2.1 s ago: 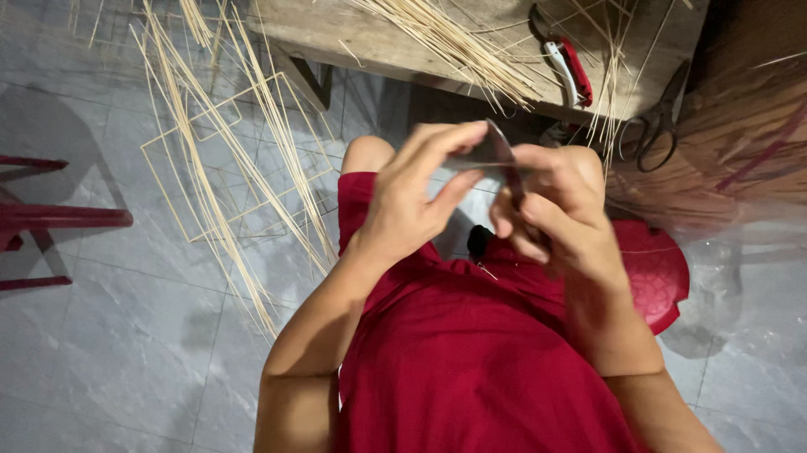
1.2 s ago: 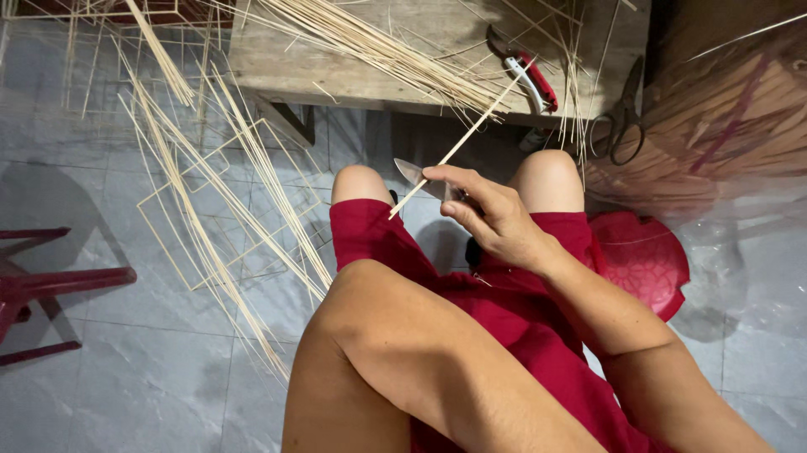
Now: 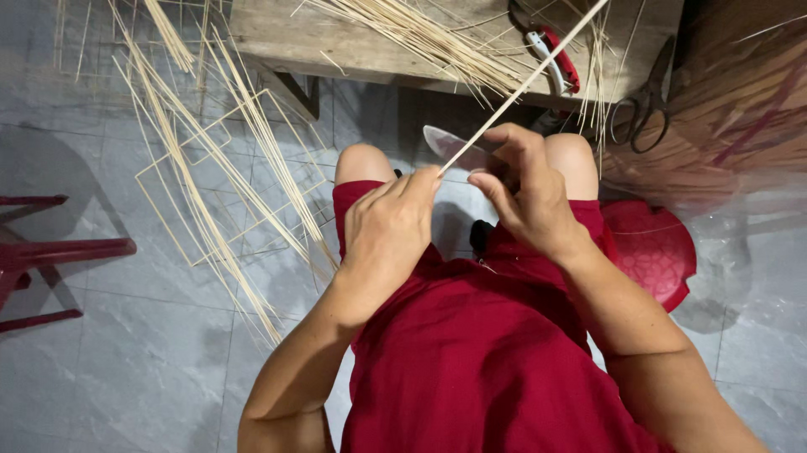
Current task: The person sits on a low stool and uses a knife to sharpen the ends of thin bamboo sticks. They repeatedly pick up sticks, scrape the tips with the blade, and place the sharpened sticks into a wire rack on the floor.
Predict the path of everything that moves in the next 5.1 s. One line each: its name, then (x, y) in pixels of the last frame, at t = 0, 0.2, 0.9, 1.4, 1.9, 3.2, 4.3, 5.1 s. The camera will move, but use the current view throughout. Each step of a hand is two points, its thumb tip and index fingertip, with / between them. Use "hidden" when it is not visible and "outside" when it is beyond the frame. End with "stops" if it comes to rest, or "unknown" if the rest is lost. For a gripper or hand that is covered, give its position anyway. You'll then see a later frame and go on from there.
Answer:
small knife with yellow handle: (469, 155) (527, 98) (685, 4) (467, 159) (457, 162) (489, 20) (490, 29) (490, 29)
large metal scissors: (646, 103) (646, 103) (646, 103) (646, 103) (646, 103) (646, 103) (653, 124) (590, 109)
thin bamboo stick: (523, 88) (521, 102) (410, 156) (446, 118) (441, 133) (393, 64) (428, 87) (453, 166)
left hand: (437, 184)/(432, 179) (420, 211)/(420, 200) (345, 259)/(358, 244) (408, 239)/(430, 238) (417, 237)/(436, 240) (377, 173)/(389, 173) (369, 199)/(381, 199) (341, 248)/(354, 250)
right hand: (476, 173)/(501, 127) (523, 128)/(553, 84) (680, 27)/(683, 0) (447, 176)/(439, 171) (434, 176)/(432, 173) (487, 41)/(498, 5) (631, 130)/(656, 108) (584, 142)/(576, 116)

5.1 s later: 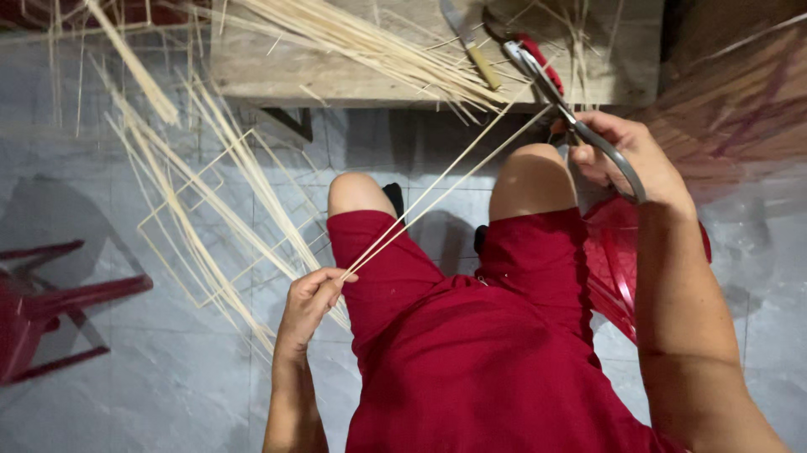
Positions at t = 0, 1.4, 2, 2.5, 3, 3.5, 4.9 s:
small knife with yellow handle: (469, 44) (469, 44) (469, 44) (469, 44) (469, 44) (469, 44) (489, 21)
large metal scissors: (574, 123) (608, 44) (592, 62) stops
thin bamboo stick: (444, 186) (351, 160) (167, 116) (117, 29) hidden hidden hidden
left hand: (341, 279)/(354, 279) (381, 256)/(386, 248) (211, 166)/(213, 156) (158, 70)/(155, 71) (145, 58)/(130, 40) (358, 84)/(359, 73) (351, 23)/(343, 28)
right hand: (571, 155)/(562, 128) (607, 68)/(624, 33) (547, 101)/(548, 75) (464, 140)/(460, 122) (462, 130)/(457, 118) (507, 59)/(505, 47) (480, 42)/(484, 29)

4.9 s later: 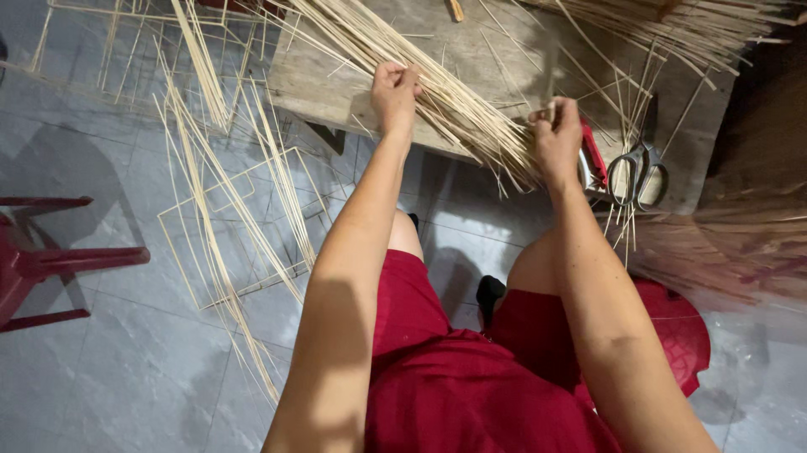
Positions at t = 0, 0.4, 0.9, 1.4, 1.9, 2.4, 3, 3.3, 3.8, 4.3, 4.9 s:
small knife with yellow handle: (551, 98) (522, 103) (538, 100) (558, 102) (511, 216) (585, 302) (565, 289) (554, 281) (531, 265) (521, 292) (501, 314)
thin bamboo stick: hidden hidden (460, 47) (428, 57) (466, 137) (466, 190) (592, 313) (781, 410) (516, 303) (505, 309) (494, 307)
left hand: (415, 66)/(406, 68) (418, 43)/(420, 57) outside/(424, 8) outside (470, 142)/(474, 123) (421, 125)/(414, 96) (447, 217)/(435, 198) (479, 292)/(476, 297) (510, 326)/(511, 310) (493, 310)/(497, 301) (488, 307)/(492, 298)
right hand: (537, 116)/(544, 104) (508, 121)/(519, 118) (523, 123)/(546, 117) (538, 114)/(552, 118) (492, 229)/(483, 224) (567, 324)/(557, 323) (738, 422)/(727, 404) (788, 421)/(774, 403) (499, 302)/(492, 313) (535, 334)/(516, 297) (518, 356)/(505, 301)

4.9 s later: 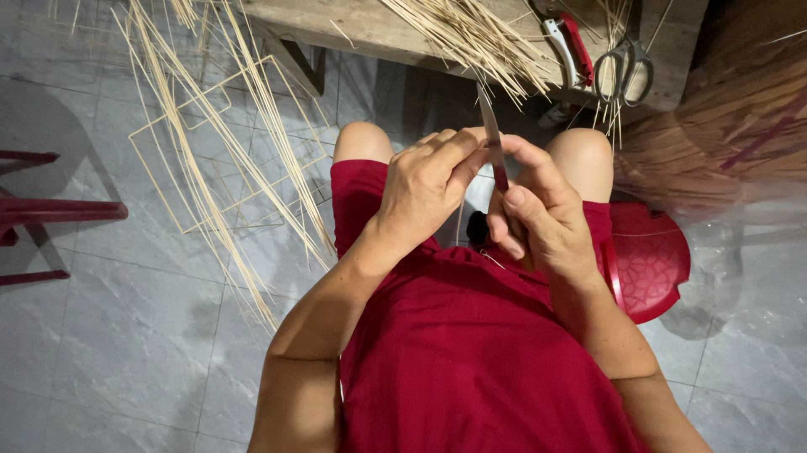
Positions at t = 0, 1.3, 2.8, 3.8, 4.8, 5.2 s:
small knife with yellow handle: (496, 151) (497, 149) (494, 145) (419, 172) (501, 75) (448, 87)
thin bamboo stick: (488, 147) (488, 149) (490, 158) (430, 94) (493, 110) (487, 61)
left hand: (482, 153)/(486, 137) (480, 153)/(485, 143) (467, 171)/(470, 130) (401, 193)/(424, 195) (387, 262)/(387, 235) (437, 149)/(456, 150)
right hand: (514, 190)/(499, 142) (514, 177)/(501, 144) (522, 178)/(513, 151) (443, 192)/(439, 163) (506, 106)/(514, 66) (460, 114)/(464, 73)

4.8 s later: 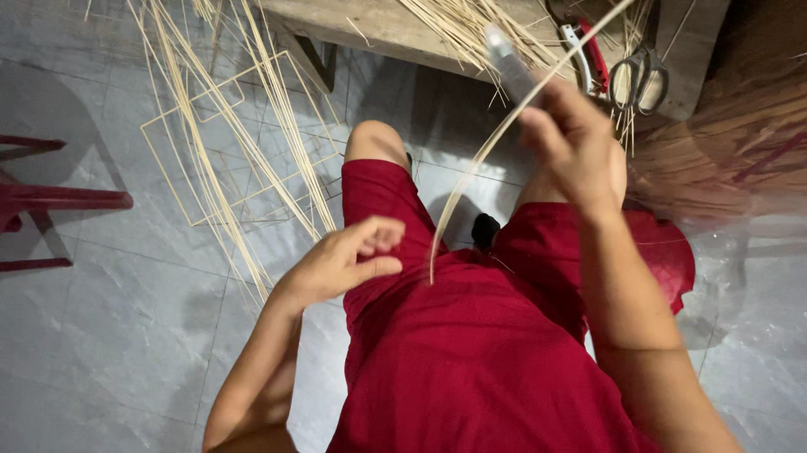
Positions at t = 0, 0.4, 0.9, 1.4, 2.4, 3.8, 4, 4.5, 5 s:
small knife with yellow handle: (520, 82) (467, 92) outside outside (644, 38) (644, 38) (644, 38) (644, 38) (659, 14)
thin bamboo stick: (511, 117) (508, 68) (487, 100) (306, 140) (361, 69) hidden hidden hidden hidden
left hand: (398, 265)/(399, 237) (453, 153)/(472, 155) (340, 225)/(359, 233) (258, 249)/(283, 243) (373, 87)/(374, 54) (458, 55)/(445, 24) (478, 71)/(466, 35) (488, 154)/(485, 143) (488, 172)/(484, 166)
right hand: (524, 113)/(533, 74) (478, 120)/(484, 79) (618, 23)/outside (721, 3)/(709, 12) (452, 166)/(432, 151) (553, 10)/(549, 8) (631, 22)/(622, 18) (641, 94)/(652, 85) (620, 79)/(655, 75)

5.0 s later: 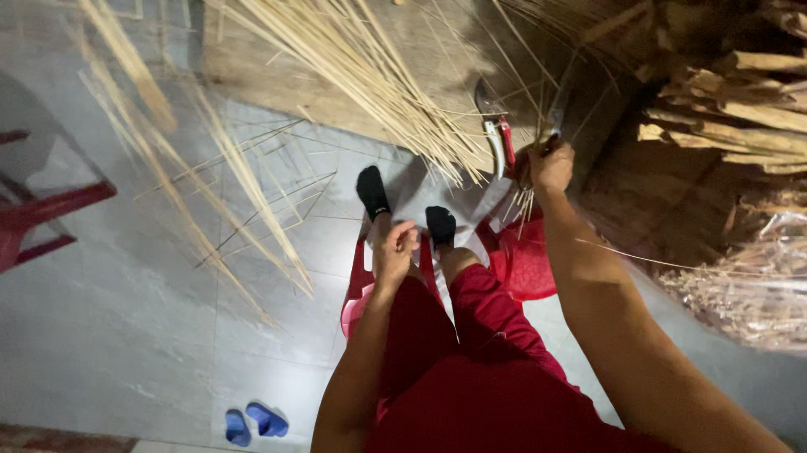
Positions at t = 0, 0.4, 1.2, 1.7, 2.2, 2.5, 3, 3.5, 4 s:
small knife with yellow handle: (556, 116) (571, 152) (332, 330) outside outside outside outside outside outside
left hand: (413, 232)/(412, 221) (397, 268)/(392, 257) (353, 378)/(346, 365) outside outside outside outside outside outside
right hand: (531, 142)/(558, 142) (556, 144)/(555, 152) (390, 298)/(369, 286) (243, 413)/(230, 403) outside outside outside outside outside

